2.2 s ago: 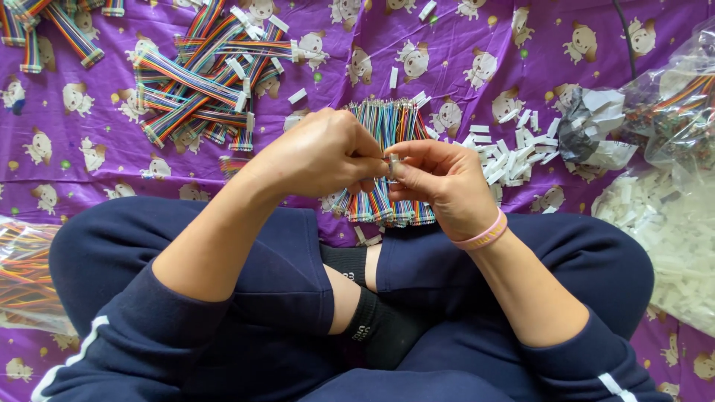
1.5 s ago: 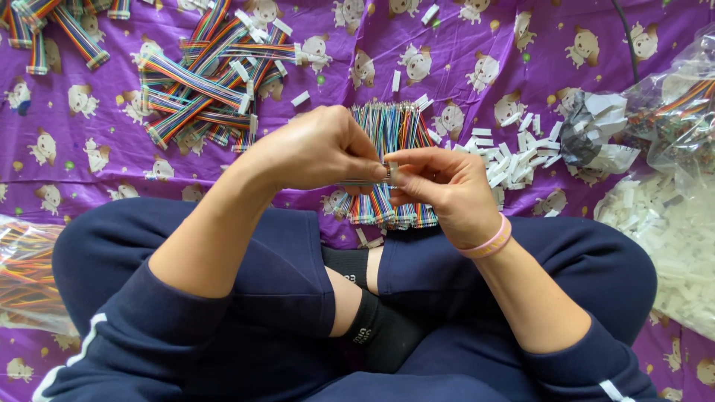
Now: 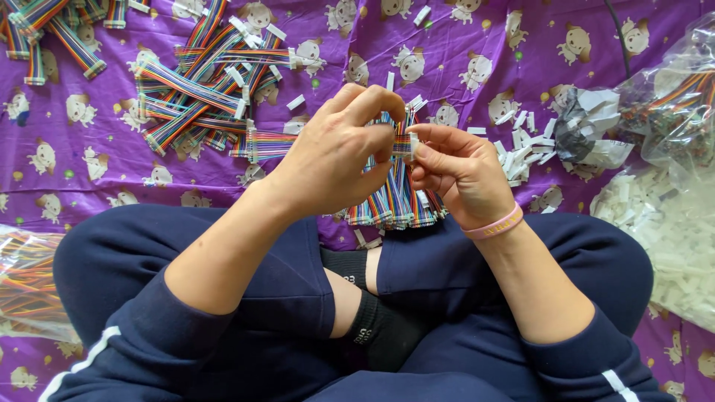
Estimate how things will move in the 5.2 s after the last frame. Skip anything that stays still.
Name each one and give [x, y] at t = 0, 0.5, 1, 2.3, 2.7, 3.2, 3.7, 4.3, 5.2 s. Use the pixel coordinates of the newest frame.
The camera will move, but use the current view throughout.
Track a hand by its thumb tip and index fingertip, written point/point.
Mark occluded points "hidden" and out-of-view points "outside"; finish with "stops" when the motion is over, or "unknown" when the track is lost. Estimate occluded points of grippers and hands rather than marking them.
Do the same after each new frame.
rainbow ribbon cable: [324, 145] [321, 148] [289, 133] [215, 76] stops
white plastic connector: [412, 145] [407, 146] [353, 109] [271, 83] stops
rainbow ribbon cable: hidden hidden hidden hidden hidden [364, 141] [403, 105] [404, 78] [357, 169]
left hand: [383, 157]/[377, 160] [383, 157]/[378, 166] [322, 117]/[323, 120] [385, 181]/[372, 195] [353, 166]/[329, 150] [374, 142]/[360, 153] [389, 105]/[364, 125] [411, 133]/[420, 141] [399, 109]/[411, 112]
right hand: [419, 150]/[413, 129] [413, 152]/[406, 131] [414, 157]/[409, 138] [380, 207]/[390, 223] [399, 193]/[399, 199] [356, 213]/[363, 218] [385, 174]/[386, 183] [398, 168]/[396, 171] [410, 154]/[401, 172]

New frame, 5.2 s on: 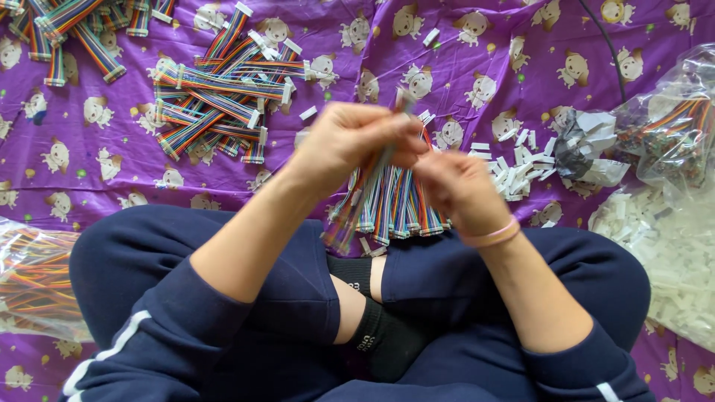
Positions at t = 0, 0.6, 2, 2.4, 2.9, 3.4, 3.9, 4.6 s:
rainbow ribbon cable: [371, 176] [381, 203] [379, 207] [375, 208] stops
left hand: [414, 121]/[424, 124] [431, 175]/[439, 173] [428, 181]/[437, 176] [430, 183]/[437, 179] [432, 178]/[439, 176] [432, 183]/[437, 179] stops
right hand: [420, 164]/[411, 181] [444, 149]/[440, 158] [436, 140]/[425, 149] [438, 142]/[433, 157] [446, 140]/[436, 154] [438, 142]/[430, 151] stops

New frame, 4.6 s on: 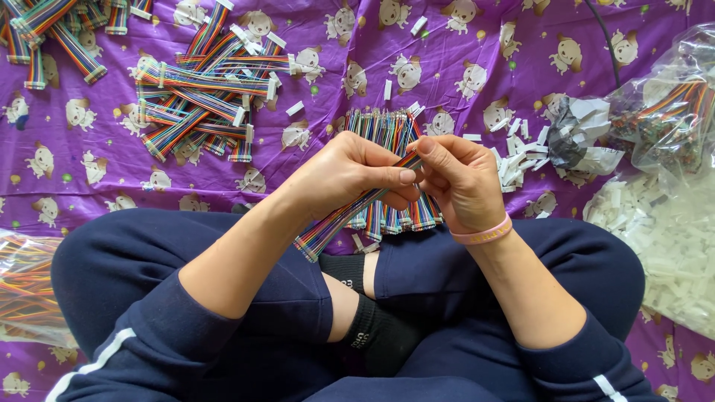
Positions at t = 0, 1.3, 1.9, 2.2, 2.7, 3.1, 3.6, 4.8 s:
rainbow ribbon cable: [356, 202] [357, 189] [351, 187] [339, 183] [296, 158] [292, 157] [300, 165] [314, 178]
white plastic connector: hidden hidden [414, 108] [377, 127] hidden hidden hidden [284, 87]
white plastic connector: hidden hidden hidden hidden [344, 194] [341, 187] hidden [379, 161]
left hand: [416, 179]/[420, 177] [405, 157]/[411, 174] [396, 162]/[403, 171] [389, 179]/[394, 185] [351, 127]/[350, 148] [354, 129]/[350, 150] [348, 151]/[353, 158] [369, 171]/[373, 176]
right hand: [424, 139]/[413, 144] [429, 142]/[421, 151] [431, 145]/[409, 121] [412, 162]/[401, 130] [388, 179]/[383, 177] [347, 191]/[349, 189] [347, 174]/[348, 179] [399, 158]/[389, 144]

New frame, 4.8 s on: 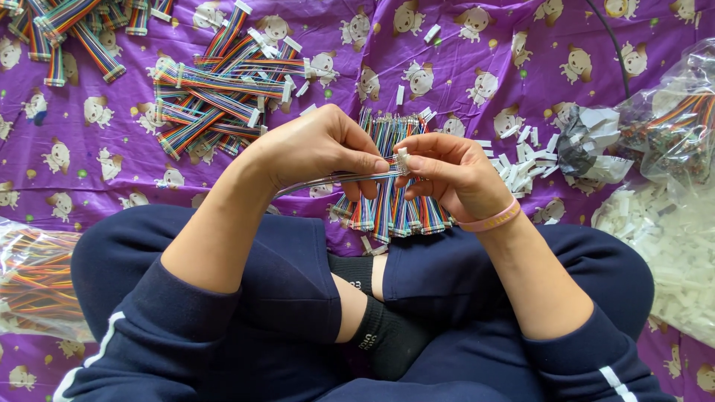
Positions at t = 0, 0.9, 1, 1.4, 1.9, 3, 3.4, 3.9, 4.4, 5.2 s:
rainbow ribbon cable: [330, 179] [329, 177] [329, 177] [321, 173] [315, 161] [342, 150] [368, 163] [360, 171] [346, 169] [336, 162]
white plastic connector: [402, 162] [403, 160] [401, 161] [393, 161] [397, 155] [415, 131] [431, 122] [432, 129] [424, 136] [414, 145]
left hand: [383, 174]/[387, 178] [380, 167]/[384, 174] [377, 167]/[381, 175] [383, 164]/[378, 182] [382, 152]/[372, 175] [377, 149]/[379, 160] [397, 143]/[398, 155] [390, 154]/[393, 165] [407, 147]/[405, 139] [402, 158]/[401, 160]
right hand: [412, 162]/[402, 148] [411, 157]/[401, 143] [410, 159]/[400, 146] [395, 162]/[393, 150] [398, 153]/[397, 144] [426, 127]/[413, 127] [403, 147]/[397, 153] [419, 137]/[413, 149] [422, 135]/[410, 143] [415, 141]/[413, 128]

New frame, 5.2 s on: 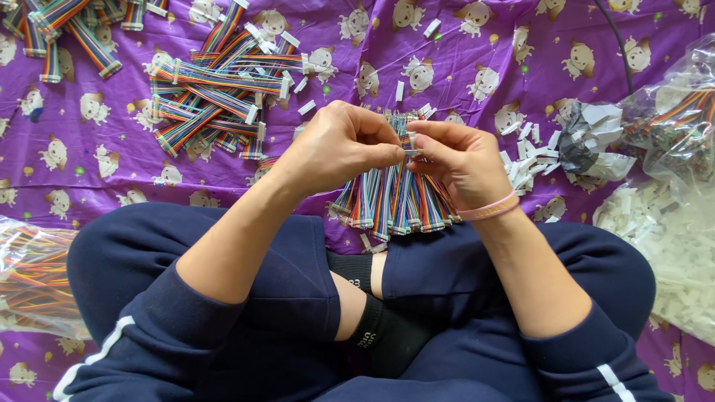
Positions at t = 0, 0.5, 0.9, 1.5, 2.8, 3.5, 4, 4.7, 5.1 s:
rainbow ribbon cable: [333, 159] [330, 155] [326, 151] [332, 139] [269, 70] [219, 112] stops
white plastic connector: [412, 141] [407, 151] [409, 151] [409, 146] [335, 77] [266, 81] stops
rainbow ribbon cable: hidden hidden hidden hidden hidden [375, 121] [390, 89] [411, 74] [392, 76]
left hand: [400, 154]/[400, 156] [386, 165]/[387, 172] [386, 165]/[384, 173] [384, 153]/[388, 160] [283, 78]/[293, 79] [383, 131]/[372, 139] [414, 126]/[411, 138] [419, 120]/[431, 129] [405, 105]/[414, 106]
right hand: [414, 137]/[412, 124] [413, 151]/[407, 138] [416, 151]/[408, 136] [413, 148]/[409, 132] [459, 134]/[453, 118] [458, 128]/[438, 119] [409, 151]/[399, 162] [411, 148]/[406, 152] [406, 153]/[402, 162]

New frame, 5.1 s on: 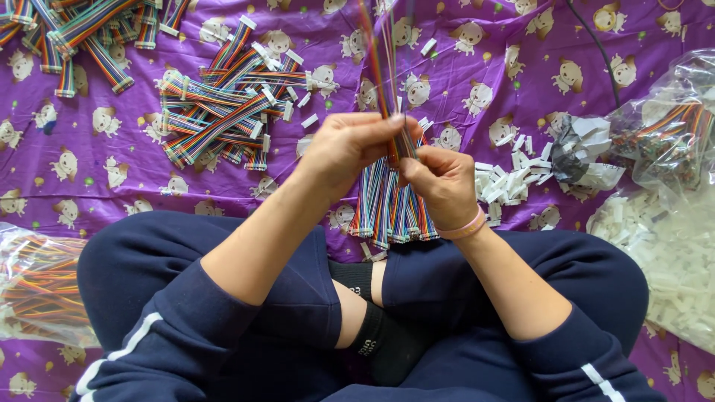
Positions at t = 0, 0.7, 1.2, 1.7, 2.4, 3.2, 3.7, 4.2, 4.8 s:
rainbow ribbon cable: [389, 89] [370, 192] [362, 197] [357, 197] [351, 174] [340, 182] stops
left hand: [401, 116]/[410, 118] [422, 160]/[426, 164] [412, 177]/[416, 180] [406, 178]/[402, 181] [400, 157]/[406, 167] [400, 176]/[403, 179] [399, 186]/[402, 190] [394, 179]/[396, 184] [393, 179]/[395, 186]
right hand: [403, 162]/[399, 171] [425, 137]/[420, 149] [425, 148]/[418, 149] [425, 140]/[410, 145] [430, 131]/[403, 129] [411, 184]/[404, 165] [419, 173]/[406, 157] [423, 165]/[414, 147] [422, 168]/[413, 150]

